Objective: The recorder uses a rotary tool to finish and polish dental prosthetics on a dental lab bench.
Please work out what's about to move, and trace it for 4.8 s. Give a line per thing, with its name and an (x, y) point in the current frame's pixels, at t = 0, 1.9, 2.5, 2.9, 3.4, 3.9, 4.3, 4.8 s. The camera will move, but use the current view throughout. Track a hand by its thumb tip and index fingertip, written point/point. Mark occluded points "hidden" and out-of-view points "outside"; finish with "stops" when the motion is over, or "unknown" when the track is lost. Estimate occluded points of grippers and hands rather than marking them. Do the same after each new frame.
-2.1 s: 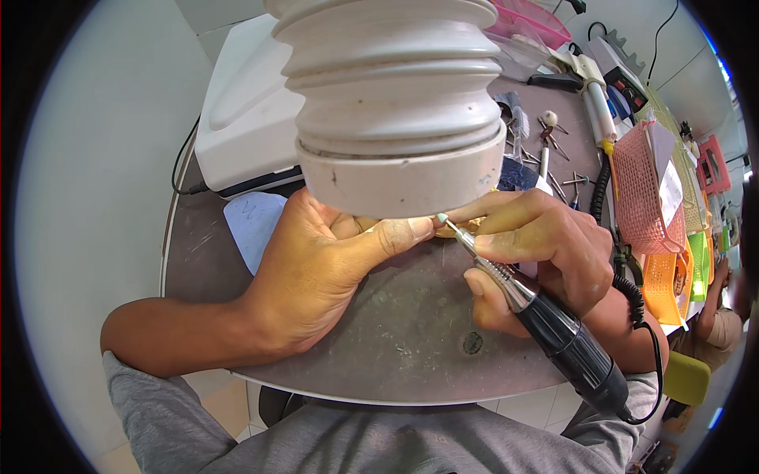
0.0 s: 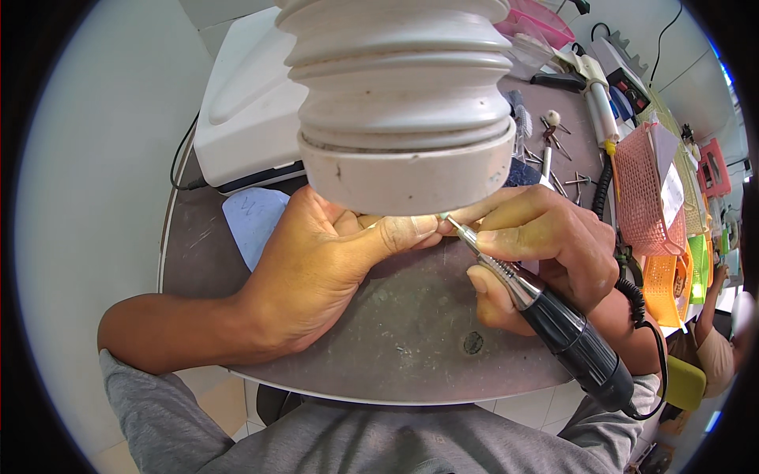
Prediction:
right hand: (470, 267)/(490, 243) (473, 256)/(488, 231) (480, 261)/(496, 225) (476, 262)/(492, 226) (475, 268)/(493, 227) (470, 259)/(489, 222) (473, 254)/(489, 219) (475, 253)/(492, 226)

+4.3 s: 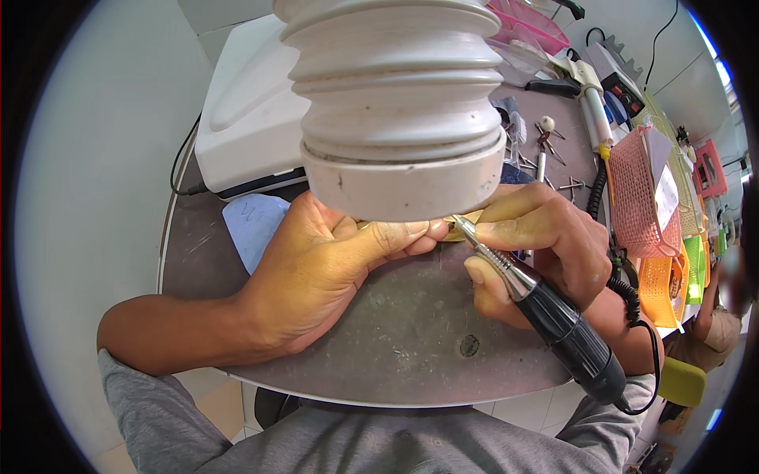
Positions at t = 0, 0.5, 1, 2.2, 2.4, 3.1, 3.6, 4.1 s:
black and silver rotary handpiece: (549, 314) (547, 313) (647, 250) hidden hidden (588, 237) stops
small ivory dental crown: hidden hidden (431, 210) (437, 216) (442, 222) (439, 221) (438, 217) hidden
clear and blue toothbrush: (516, 140) (516, 140) (516, 140) (516, 140) (518, 215) (611, 211) (524, 238) (559, 144)
left hand: (418, 219)/(432, 192) (421, 221)/(433, 190) (428, 222)/(433, 195) (425, 216)/(444, 203) (431, 219)/(449, 206) (425, 219)/(443, 207) (426, 212)/(438, 205) (421, 203)/(438, 189)
right hand: (467, 259)/(482, 225) (469, 258)/(485, 231) (579, 197)/(573, 171) (523, 228)/(541, 214) (510, 221)/(523, 198) (631, 276)/(629, 231) (536, 282)/(529, 224) (576, 163)/(574, 131)

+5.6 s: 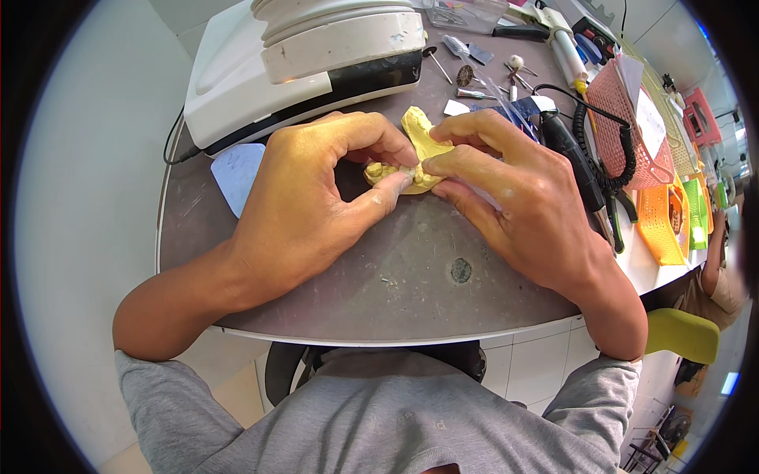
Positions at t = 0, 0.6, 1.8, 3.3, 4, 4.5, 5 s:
small ivory dental crown: (407, 173) (411, 174) (193, 249) hidden hidden hidden (432, 120)
yellow dental arch model: (420, 154) (421, 156) (224, 273) (410, 152) (415, 156) (415, 128) (415, 130)
blue dental arch model: (238, 175) (238, 175) (298, 208) (441, 129) (441, 134) (456, 116) (460, 121)
left hand: (393, 182)/(400, 167) (399, 191)/(403, 163) (163, 262)/(213, 197) (394, 107)/(429, 114) (388, 104)/(430, 115) (387, 114)/(409, 106) (414, 169)/(394, 94)
right hand: (449, 188)/(440, 167) (454, 186)/(450, 168) (348, 223)/(316, 185) (458, 206)/(452, 80) (467, 175)/(453, 84) (471, 179)/(457, 86) (468, 188)/(461, 81)

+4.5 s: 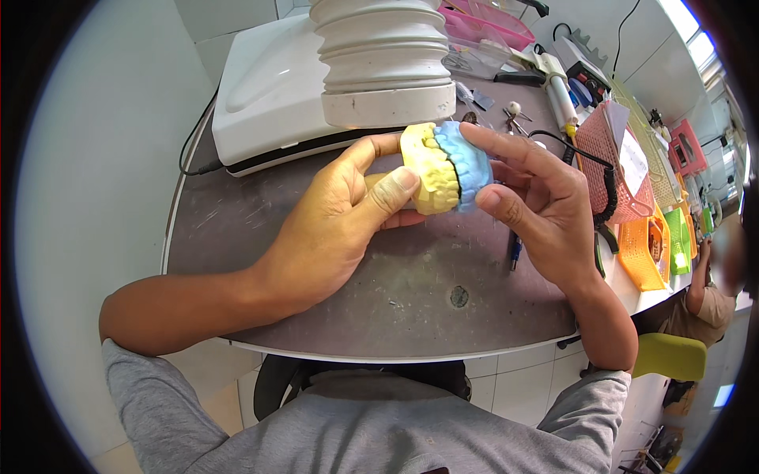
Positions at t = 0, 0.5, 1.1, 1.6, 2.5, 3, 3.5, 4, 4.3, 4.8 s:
small ivory dental crown: hidden (443, 163) (442, 178) (445, 202) (445, 222) (446, 228) (443, 222) (446, 214) (447, 189) (441, 181)
yellow dental arch model: (428, 169) (432, 173) (430, 179) (429, 202) (429, 225) (433, 235) (431, 229) (431, 220) (432, 189) (424, 179)
blue dental arch model: (466, 164) (471, 168) (467, 170) (463, 182) (456, 195) (457, 201) (455, 194) (457, 190) (471, 174) (466, 169)
left hand: (408, 156)/(420, 148) (427, 205)/(411, 137) (431, 220)/(406, 147) (440, 245)/(411, 174) (445, 272)/(416, 207) (437, 267)/(419, 159) (428, 274)/(427, 161) (444, 270)/(422, 145) (445, 220)/(433, 160) (438, 211)/(438, 153)
right hand: (473, 216)/(465, 133) (469, 223)/(468, 129) (476, 221)/(467, 133) (485, 238)/(457, 143) (443, 267)/(449, 158) (464, 255)/(450, 160) (459, 251)/(453, 160) (459, 254)/(457, 160) (453, 243)/(474, 141) (479, 215)/(466, 139)

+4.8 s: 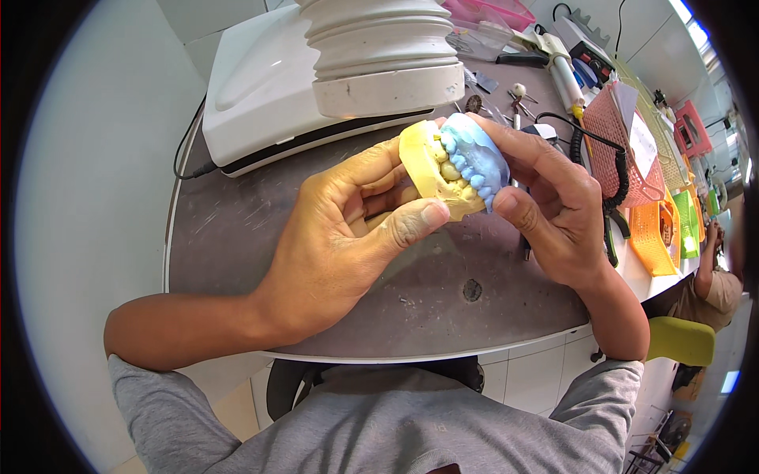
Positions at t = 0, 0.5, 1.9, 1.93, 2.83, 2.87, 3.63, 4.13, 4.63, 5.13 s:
yellow dental arch model: (432, 171) (439, 175) (469, 252) (469, 256) (474, 252) (475, 251) (439, 245) (404, 234) (431, 251) (429, 257)
blue dental arch model: (476, 158) (479, 158) (463, 196) (465, 197) (469, 194) (469, 194) (437, 209) (398, 216) (405, 233) (414, 222)
blue and red articulating paper strip: (528, 140) (528, 140) (528, 140) (528, 140) (528, 140) (528, 140) (528, 140) (528, 140) (515, 144) (525, 191)
left hand: (448, 205)/(444, 142) (452, 214)/(441, 139) (422, 249)/(443, 166) (425, 250)/(448, 169) (424, 251)/(483, 193) (423, 251)/(482, 188) (415, 254)/(437, 212) (364, 260)/(396, 227) (342, 251)/(440, 200) (430, 270)/(454, 175)
right hand: (491, 207)/(474, 126) (494, 209)/(477, 126) (471, 231)/(506, 143) (472, 231)/(508, 143) (477, 234)/(541, 138) (475, 233)/(538, 136) (454, 247)/(471, 167) (542, 122)/(534, 112) (529, 117)/(518, 108) (540, 168)/(525, 162)

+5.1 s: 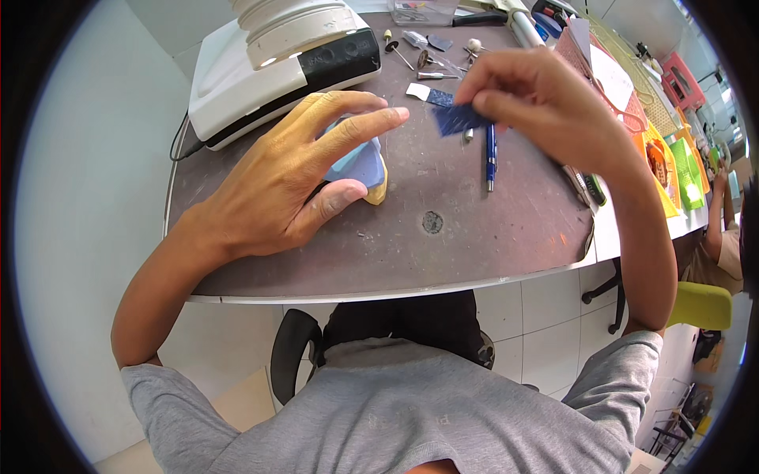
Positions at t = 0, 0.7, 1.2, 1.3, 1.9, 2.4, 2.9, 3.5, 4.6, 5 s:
small ivory dental crown: hidden hidden hidden hidden hidden hidden hidden hidden (415, 240) (410, 221)
yellow dental arch model: (375, 190) (375, 182) (375, 182) (375, 182) (375, 182) (375, 182) (369, 189) (368, 158) (401, 231) (395, 215)
blue dental arch model: (353, 156) (348, 157) (350, 152) (350, 151) (352, 154) (352, 154) (339, 151) (335, 176) (380, 271) (381, 256)
blue and red articulating paper strip: (463, 117) (418, 195) (399, 178) (396, 175) (397, 164) (399, 164) (419, 141) (395, 168) (439, 308) (449, 277)
left hand: (368, 194)/(392, 115) (370, 196)/(387, 122) (356, 174)/(381, 106) (356, 174)/(383, 105) (368, 190)/(386, 113) (377, 198)/(385, 115) (358, 143)/(349, 111) (352, 185)/(344, 120) (404, 277)/(390, 195) (408, 279)/(375, 186)
right hand: (485, 100)/(471, 99) (447, 177)/(430, 176) (424, 156)/(425, 146) (420, 152)/(420, 142) (406, 149)/(407, 137) (402, 141)/(411, 138) (357, 168)/(396, 129) (371, 202)/(372, 109) (414, 263)/(408, 186) (415, 265)/(410, 179)

